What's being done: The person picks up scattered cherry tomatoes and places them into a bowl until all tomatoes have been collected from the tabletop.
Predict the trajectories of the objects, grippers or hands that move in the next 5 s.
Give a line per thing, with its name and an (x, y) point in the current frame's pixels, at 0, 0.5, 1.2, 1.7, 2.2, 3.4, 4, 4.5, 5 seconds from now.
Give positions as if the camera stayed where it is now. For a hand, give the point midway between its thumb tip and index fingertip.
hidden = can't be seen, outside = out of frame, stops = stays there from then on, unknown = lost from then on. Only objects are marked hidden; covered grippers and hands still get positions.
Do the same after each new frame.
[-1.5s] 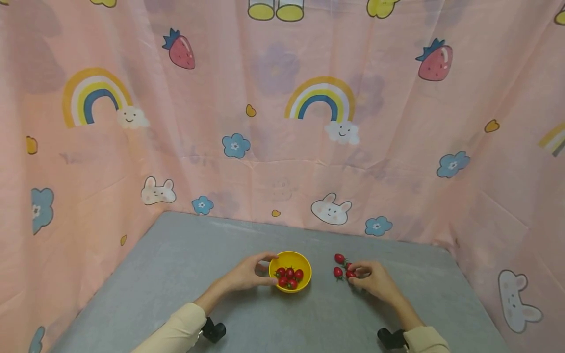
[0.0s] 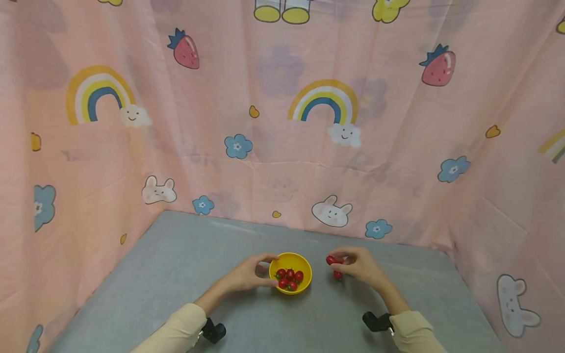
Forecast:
red cherry tomato: (331, 260) (321, 257) (305, 257) (294, 266) stops
right hand: (337, 260) (326, 256) (312, 256) (320, 256) (351, 259) (355, 267) (357, 267) (358, 260) (348, 261)

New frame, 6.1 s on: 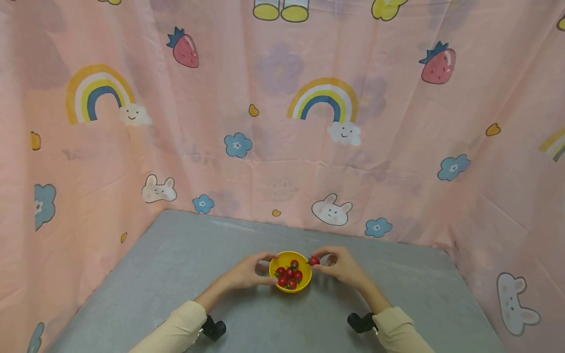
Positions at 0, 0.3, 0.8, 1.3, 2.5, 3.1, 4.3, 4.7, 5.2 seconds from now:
red cherry tomato: (314, 261) (309, 261) (304, 272) stops
red cherry tomato: (338, 273) (338, 273) (338, 273) (338, 273) (340, 271) (341, 271) (329, 260) (317, 259) (306, 261)
right hand: (319, 262) (314, 261) (324, 260) (346, 261) (343, 270) (345, 271) (334, 260) (322, 259) (311, 261)

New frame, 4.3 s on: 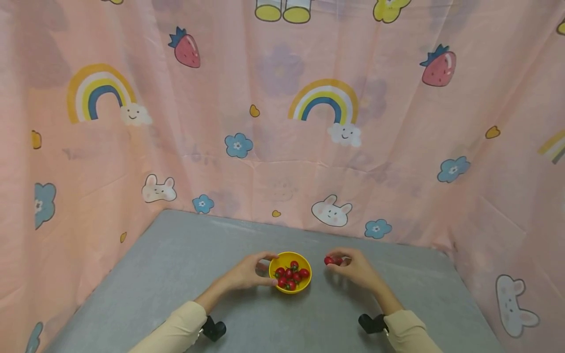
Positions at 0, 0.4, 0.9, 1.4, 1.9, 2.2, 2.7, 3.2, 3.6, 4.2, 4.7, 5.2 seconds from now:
red cherry tomato: (329, 261) (317, 259) (306, 262) (304, 273) stops
red cherry tomato: (338, 261) (338, 261) (338, 261) (338, 261) (338, 261) (338, 261) (338, 261) (338, 261) (340, 260) (336, 255) (320, 250) hidden
right hand: (334, 261) (322, 260) (311, 261) (311, 268) (332, 264) (344, 264) (343, 260) (344, 261) (345, 259) (342, 255) (326, 251) unknown

